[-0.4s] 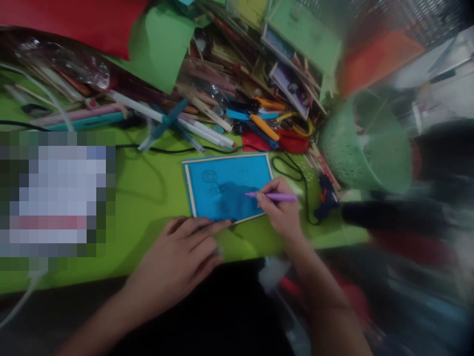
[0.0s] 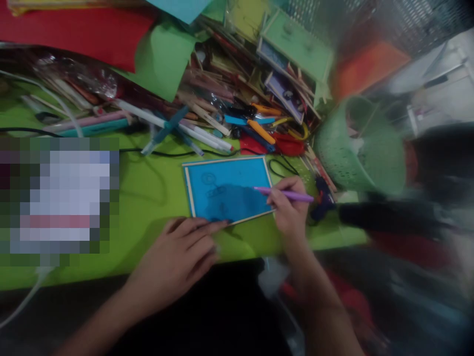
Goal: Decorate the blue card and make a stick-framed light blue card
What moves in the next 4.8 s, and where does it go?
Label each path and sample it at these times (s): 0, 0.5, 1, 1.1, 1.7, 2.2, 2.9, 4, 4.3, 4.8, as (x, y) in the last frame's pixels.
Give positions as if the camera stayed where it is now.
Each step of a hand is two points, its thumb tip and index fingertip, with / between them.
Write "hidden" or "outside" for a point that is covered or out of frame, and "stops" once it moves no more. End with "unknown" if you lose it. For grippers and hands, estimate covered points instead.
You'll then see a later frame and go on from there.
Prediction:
purple pen: (285, 195) (302, 196) (307, 202) (307, 202) (305, 199) (297, 192) (277, 170) (273, 189) stops
left hand: (215, 250)/(213, 253) (187, 224)/(190, 221) (175, 186)/(178, 158) (182, 197)/(188, 175) (197, 221)/(203, 202) (194, 225)/(203, 213) (197, 235)/(208, 217) (194, 234)/(207, 217) stops
right hand: (272, 189)/(277, 191) (295, 190)/(296, 189) (298, 196)/(299, 195) (298, 197)/(299, 195) (296, 193)/(296, 191) (290, 188)/(289, 185) (267, 170)/(268, 166) (258, 188)/(263, 189) stops

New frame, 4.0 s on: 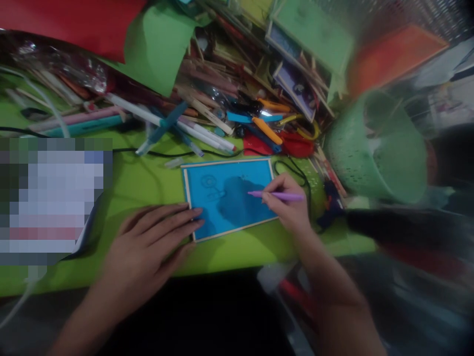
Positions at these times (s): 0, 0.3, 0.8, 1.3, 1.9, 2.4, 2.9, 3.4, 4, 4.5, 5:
purple pen: (278, 196) (277, 196) (277, 196) (284, 191) (299, 190) (336, 199) (328, 228) (321, 226) (313, 224) (313, 225) (317, 235)
clear pen cap: (175, 163) (175, 163) (175, 163) (175, 163) (175, 163) (175, 163) hidden hidden (246, 196) (273, 215) (291, 233)
left hand: (191, 241)/(205, 224) (192, 241)/(205, 224) (190, 241)/(205, 224) (191, 241)/(207, 224) (190, 241)/(204, 226) (190, 224)/(197, 198) (184, 176)/(187, 162) (166, 167)/(170, 165) (242, 200)/(245, 195) (267, 215)/(271, 212) (294, 232)/(282, 227)
right hand: (262, 193)/(267, 195) (261, 194)/(266, 195) (261, 193)/(266, 195) (269, 188)/(276, 190) (285, 184)/(290, 184) (326, 191)/(331, 193) (311, 220)/(317, 220) unknown

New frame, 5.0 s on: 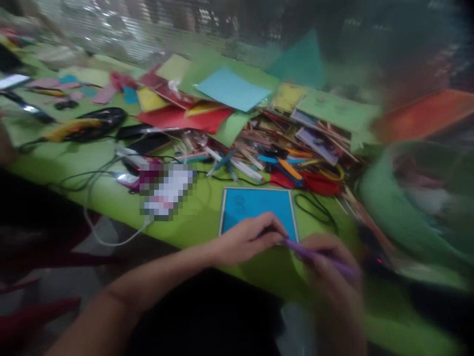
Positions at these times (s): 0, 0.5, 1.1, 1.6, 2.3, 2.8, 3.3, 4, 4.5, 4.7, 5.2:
purple pen: (318, 258) (325, 263) (225, 147) hidden hidden (228, 165) stops
small white ornament: hidden hidden hidden hidden hidden (284, 189) (323, 283) (335, 322) (333, 307) (322, 300) (306, 277)
left hand: (286, 236)/(283, 239) (300, 241)/(296, 243) (215, 142)/(217, 141) (249, 165)/(250, 166) (249, 166)/(254, 164) (279, 191)/(277, 186) (319, 282)/(319, 278) (336, 334)/(330, 308) (333, 317)/(327, 296) (325, 309)/(319, 293) (308, 287)/(306, 272)
right hand: (310, 252)/(304, 250) (313, 259)/(301, 253) (316, 247)/(320, 230) (314, 250)/(313, 236) (314, 249)/(311, 241) (309, 236)/(310, 225) (325, 285)/(326, 288) (349, 332)/(342, 332) (346, 337)/(354, 329) (318, 299)/(326, 309) (313, 290)/(310, 296)

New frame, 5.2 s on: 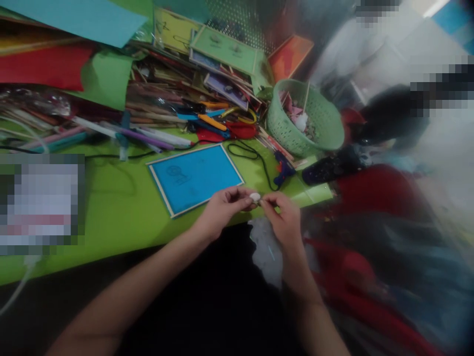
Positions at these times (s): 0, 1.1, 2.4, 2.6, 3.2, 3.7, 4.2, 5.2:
small white ornament: (255, 197) (245, 195) (219, 194) (179, 177) (178, 175) hidden hidden hidden
left hand: (257, 199)/(254, 194) (247, 196)/(241, 197) (214, 193)/(215, 196) (182, 177)/(178, 179) (175, 176)/(175, 171) (190, 162)/(186, 162) (244, 144)/(242, 142) (148, 62)/(148, 65)
right hand: (261, 201)/(261, 206) (250, 198)/(253, 209) (270, 190)/(274, 184) (285, 174)/(291, 169) (285, 177)/(295, 174) (286, 179)/(298, 177) (289, 184)/(299, 180) (288, 183)/(297, 179)

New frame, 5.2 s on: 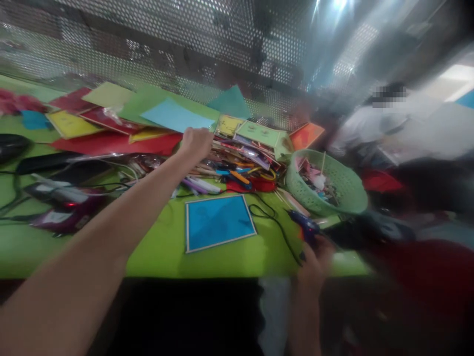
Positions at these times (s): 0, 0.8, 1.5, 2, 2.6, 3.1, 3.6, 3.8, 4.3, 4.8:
dark blue glue gun: (307, 227) (306, 228) (320, 231) (298, 211) (243, 203) (239, 208) stops
translucent glue stick: hidden (218, 113) (337, 248) (349, 243) (288, 205) (292, 210) stops
left hand: (209, 143)/(209, 143) (206, 121)/(200, 121) (142, 200)/(148, 208) (207, 206)/(214, 195) (207, 203)/(207, 199) (206, 206)/(207, 201) stops
right hand: (304, 241)/(315, 239) (303, 240)/(315, 238) (313, 244)/(311, 239) (291, 229)/(287, 217) (241, 217)/(235, 215) (237, 221)/(233, 223) (234, 221)/(232, 225) stops

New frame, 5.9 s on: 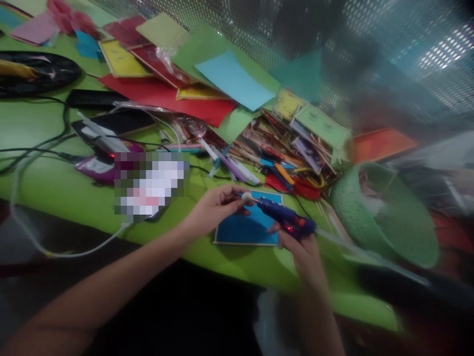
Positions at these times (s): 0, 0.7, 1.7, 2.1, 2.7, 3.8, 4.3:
small white ornament: (247, 197) (247, 200) (234, 196) hidden hidden (235, 200) (236, 200)
dark blue glue gun: (288, 220) (289, 218) (320, 224) (324, 227) (325, 228) (330, 232) (331, 231)
translucent glue stick: (373, 257) (371, 257) (392, 259) (390, 257) (388, 256) (390, 258) (392, 260)
left hand: (251, 201)/(250, 194) (251, 203)/(250, 196) (230, 198)/(236, 194) (231, 200)/(237, 201) (232, 201)/(236, 204) (234, 201)/(233, 198) (234, 202)/(235, 197)
right hand: (278, 231)/(272, 230) (278, 231)/(272, 230) (309, 240)/(299, 237) (312, 240)/(303, 241) (314, 239)/(304, 245) (318, 240)/(308, 241) (319, 244)/(308, 239)

